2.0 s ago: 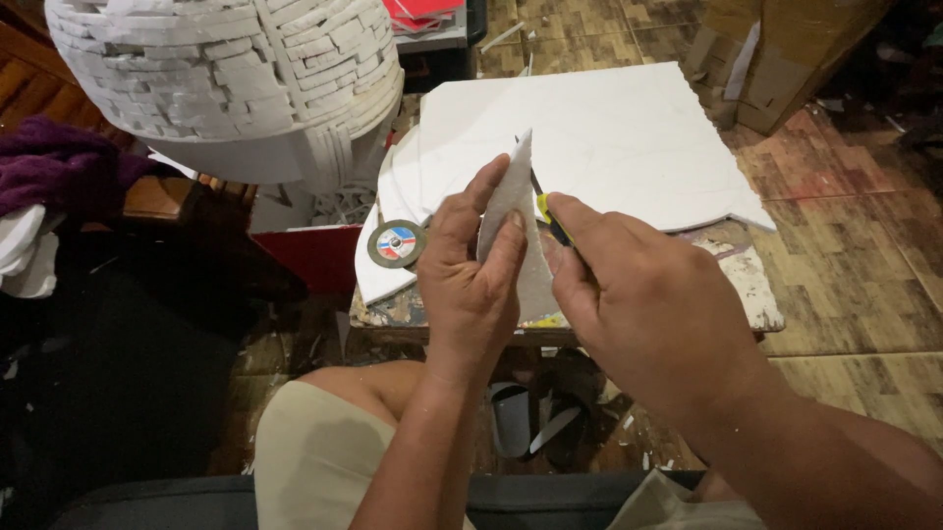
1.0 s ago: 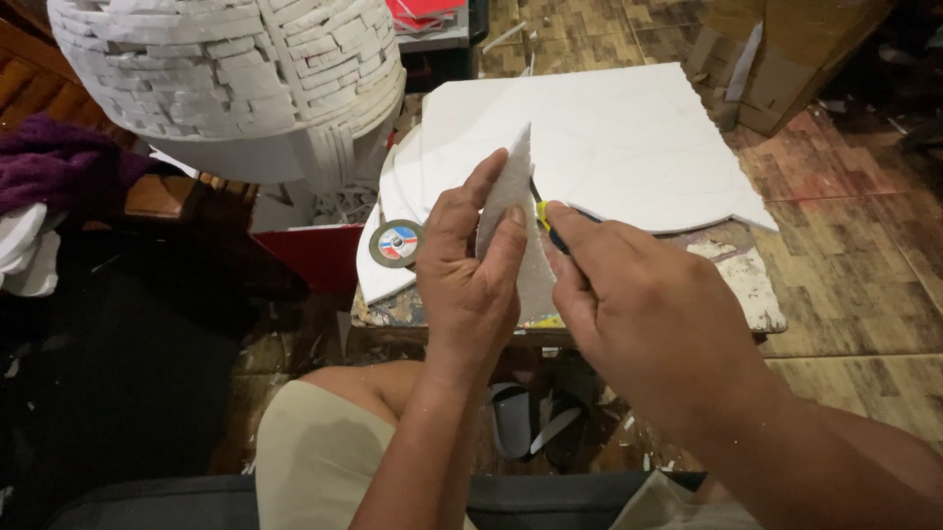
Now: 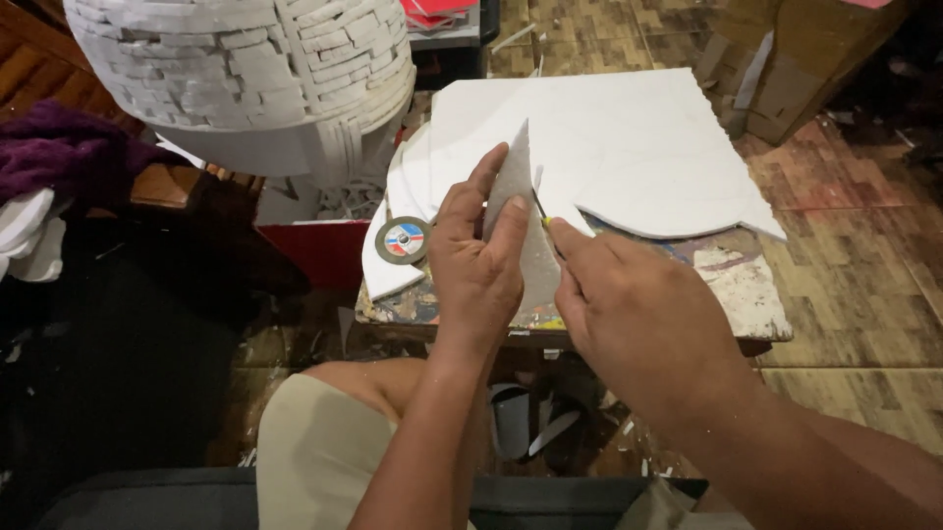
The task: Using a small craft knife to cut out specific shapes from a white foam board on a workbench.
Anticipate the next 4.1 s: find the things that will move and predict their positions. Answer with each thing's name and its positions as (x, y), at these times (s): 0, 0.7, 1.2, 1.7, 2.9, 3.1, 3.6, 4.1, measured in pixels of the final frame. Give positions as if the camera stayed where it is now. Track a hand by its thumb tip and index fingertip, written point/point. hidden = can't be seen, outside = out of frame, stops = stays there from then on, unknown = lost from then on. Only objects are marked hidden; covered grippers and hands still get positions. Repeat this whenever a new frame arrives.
yellow craft knife: (547, 222) (582, 204) (575, 243) (582, 215) (564, 226) (566, 225) stops
left hand: (516, 197)/(502, 148) (516, 189)/(492, 140) (534, 199)/(517, 175) (505, 201)/(497, 171) (502, 193)/(479, 158) (502, 189)/(477, 156) (503, 193)/(478, 160) (511, 195)/(486, 161)
right hand: (570, 277)/(552, 224) (571, 232)/(554, 208) (562, 208)/(552, 222) (594, 229)/(582, 211) (573, 232)/(565, 218) stops

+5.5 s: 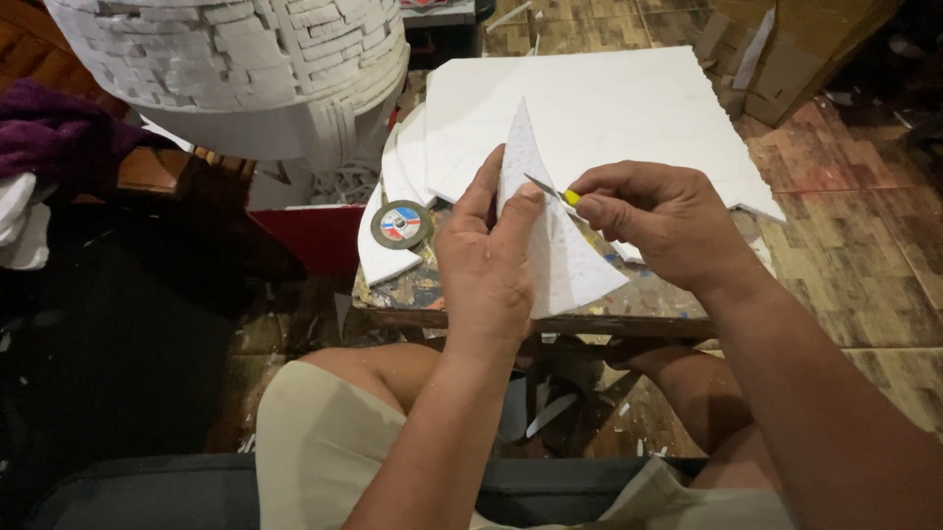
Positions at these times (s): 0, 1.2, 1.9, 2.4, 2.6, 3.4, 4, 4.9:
yellow craft knife: (573, 199) (579, 194) (582, 188) (637, 159) (612, 175) (592, 191) (551, 257) (615, 274)
curved triangular white foam piece: (548, 230) (555, 232) (558, 236) (570, 241) (576, 243) (522, 189) (471, 243) (406, 174)
left hand: (533, 185)/(499, 146) (541, 184)/(510, 143) (546, 186)/(515, 147) (563, 197)/(540, 158) (570, 198)/(545, 156) (521, 162)/(493, 125) (495, 294)/(484, 275) (390, 212)/(376, 202)
right hand: (579, 201)/(573, 185) (587, 195)/(580, 182) (587, 193)/(582, 180) (605, 156)/(604, 185) (577, 173)/(583, 206) (551, 208)/(556, 199) (524, 279)/(537, 247) (599, 287)/(599, 283)

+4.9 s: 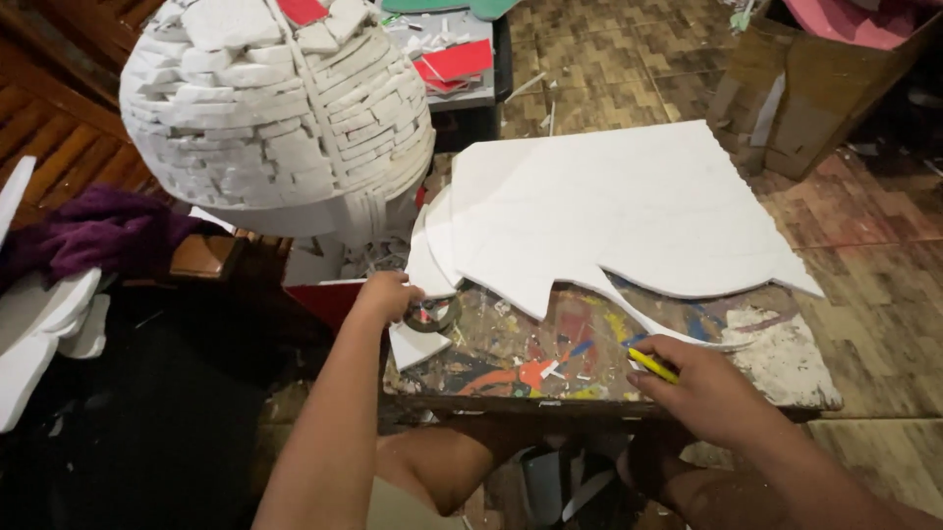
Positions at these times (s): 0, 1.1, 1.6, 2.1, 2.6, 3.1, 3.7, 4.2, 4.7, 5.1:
yellow craft knife: (648, 364) (637, 378) (641, 387) (632, 384) (634, 369) (615, 323) (619, 345) (610, 365) hidden hidden
round abrasive disc: (432, 311) hidden (482, 270) (479, 265) (491, 286) (543, 344) (557, 363) (557, 358) (536, 343) (515, 339)
left hand: (421, 294)/(407, 283) (429, 330)/(387, 300) (508, 294)/(452, 271) (504, 293)/(455, 260) (516, 316)/(466, 270) (531, 366)/(571, 302) (553, 359)/(542, 332) (558, 373)/(558, 360) (523, 354)/(510, 323) (510, 360)/(470, 302)
right hand: (633, 378)/(632, 371) (621, 393)/(620, 370) (627, 404)/(619, 373) (617, 400)/(610, 372) (620, 386)/(615, 358) (618, 334)/(601, 346) (626, 358)/(618, 348) (628, 382)/(592, 350) (640, 362)/(615, 326) (624, 378)/(614, 356)

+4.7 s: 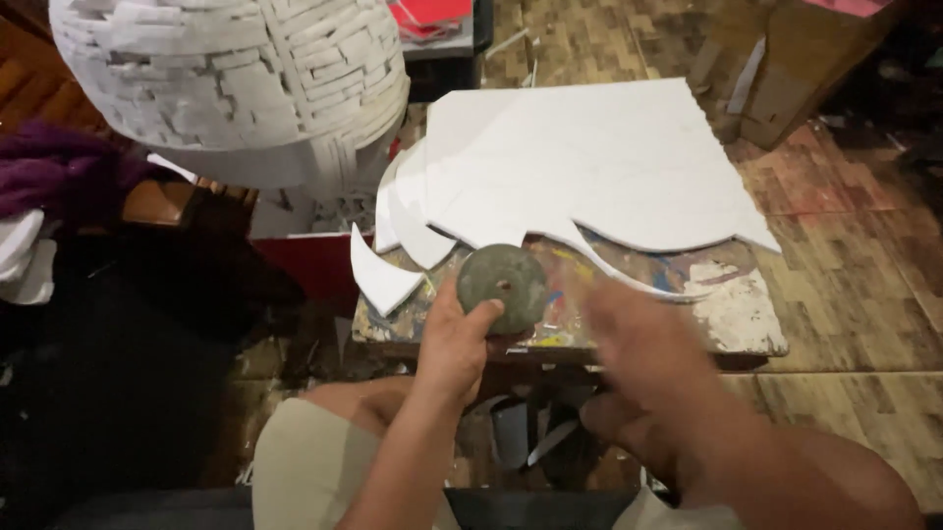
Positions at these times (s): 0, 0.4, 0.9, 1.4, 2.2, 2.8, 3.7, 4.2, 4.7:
yellow craft knife: hidden hidden hidden hidden (592, 316) (632, 275) (580, 292) (564, 409) hidden
round abrasive disc: (502, 287) (482, 283) (487, 285) (503, 299) (520, 315) (522, 316) (492, 310) stops
left hand: (489, 298)/(477, 269) (476, 303)/(437, 247) (476, 311)/(447, 242) (488, 328)/(468, 246) (504, 331)/(504, 273) (499, 326)/(501, 267) (481, 264)/(485, 270) (471, 262)/(475, 271) (479, 269)/(481, 277)
right hand: (603, 306)/(581, 272) (587, 321)/(578, 301) (615, 297)/(608, 287) (621, 281)/(619, 272) (590, 331)/(576, 313) (621, 286)/(607, 245) (588, 308)/(564, 287) (578, 418)/(563, 424) (578, 320)/(565, 316)

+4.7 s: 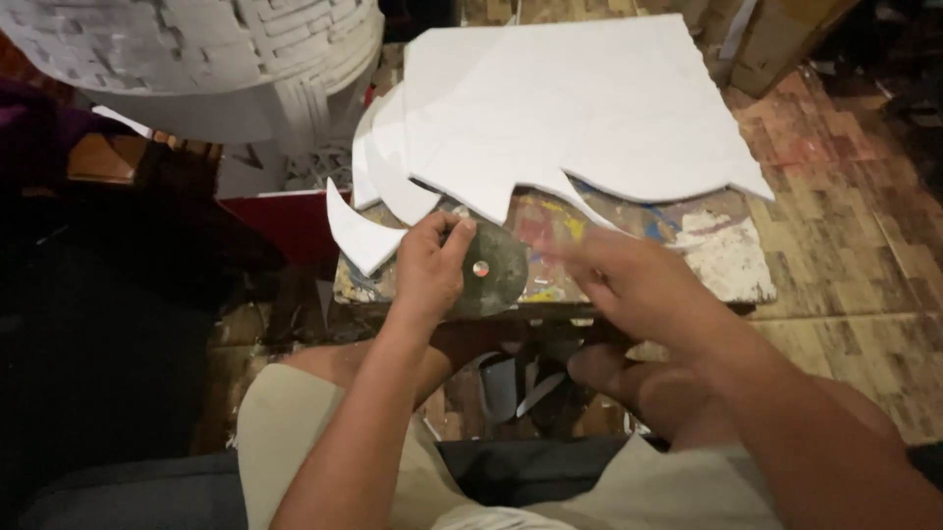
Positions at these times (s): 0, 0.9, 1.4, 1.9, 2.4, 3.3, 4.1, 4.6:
yellow craft knife: hidden hidden (567, 245) (569, 336) (592, 241) hidden hidden hidden
round abrasive disc: (480, 268) (472, 253) (493, 257) (500, 258) (506, 259) (506, 253) (521, 238) (519, 239)
left hand: (466, 225)/(469, 233) (454, 208)/(456, 217) (480, 216)/(484, 224) (485, 213)/(488, 225) (492, 211)/(496, 223) (493, 206)/(493, 218) (506, 188)/(509, 200) (498, 189)/(508, 200)
right hand: (574, 274)/(560, 271) (551, 315)/(525, 311) (565, 261)/(544, 237) (582, 343)/(557, 339) (572, 251)/(560, 233) (591, 289)/(557, 276) (615, 309)/(580, 303) (607, 291)/(567, 266)

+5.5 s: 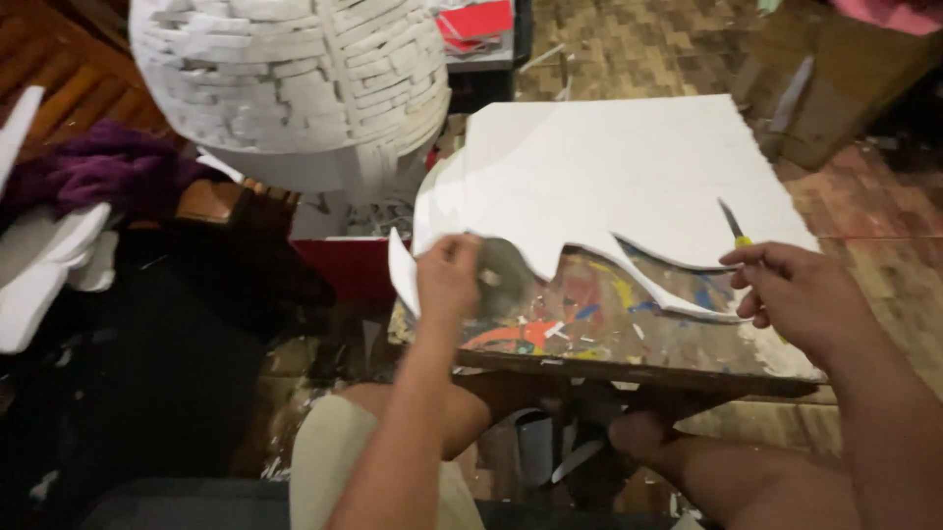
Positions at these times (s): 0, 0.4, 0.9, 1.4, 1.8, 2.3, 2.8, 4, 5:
yellow craft knife: (744, 244) (715, 253) (765, 245) (799, 232) (793, 231) (796, 230) (841, 222) (776, 256) (694, 296)
round abrasive disc: (491, 278) (396, 263) (421, 293) (428, 295) stops
large white foam board: (619, 184) (619, 184) (619, 184) (619, 184) (624, 177) (633, 171) (649, 210) (701, 272) (730, 256)
left hand: (472, 240)/(476, 246) (368, 249)/(371, 252) (400, 278)/(390, 282) (530, 265)/(515, 273) (542, 260)/(537, 267) (569, 268)/(563, 268) (498, 240)/(505, 242) (578, 381)/(541, 317) (595, 291)/(569, 300)
right hand: (751, 270)/(723, 268) (731, 280)/(696, 280) (769, 265)/(738, 256) (798, 255)/(767, 240) (791, 250)/(761, 239) (795, 247)/(764, 238) (835, 241)/(810, 224) (773, 264)/(746, 253) (694, 298)/(691, 285)

